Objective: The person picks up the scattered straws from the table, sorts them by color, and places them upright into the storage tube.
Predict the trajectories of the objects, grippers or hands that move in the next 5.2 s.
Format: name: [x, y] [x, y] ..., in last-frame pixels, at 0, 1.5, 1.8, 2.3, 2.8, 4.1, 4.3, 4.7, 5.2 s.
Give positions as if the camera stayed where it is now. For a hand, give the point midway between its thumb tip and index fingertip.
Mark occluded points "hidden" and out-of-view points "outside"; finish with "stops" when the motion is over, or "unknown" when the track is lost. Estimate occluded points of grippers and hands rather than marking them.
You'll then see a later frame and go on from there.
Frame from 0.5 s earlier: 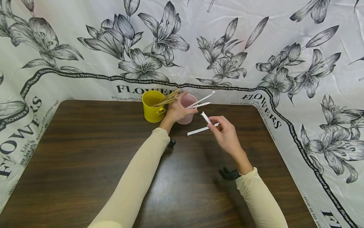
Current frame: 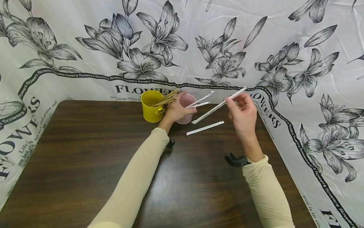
white paper-wrapped straw: [220, 105] [193, 101] [196, 102] [196, 102] [196, 102] [196, 102] [196, 102] [196, 102] hidden
white paper-wrapped straw: [205, 128] [205, 128] [205, 128] [205, 128] [205, 127] [209, 131] [212, 126] [218, 117] [217, 94]
right hand: [226, 97] [191, 83] [199, 82] [214, 98] [198, 127] [199, 131] [204, 123] [213, 108] [220, 90]

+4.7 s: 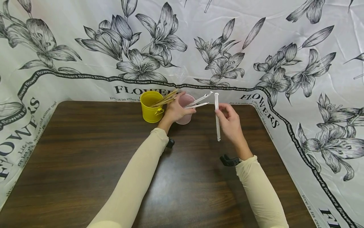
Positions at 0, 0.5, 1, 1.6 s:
white paper-wrapped straw: [217, 117] [216, 95] [199, 90] [194, 98]
right hand: [212, 108] [219, 91] [201, 86] [196, 87]

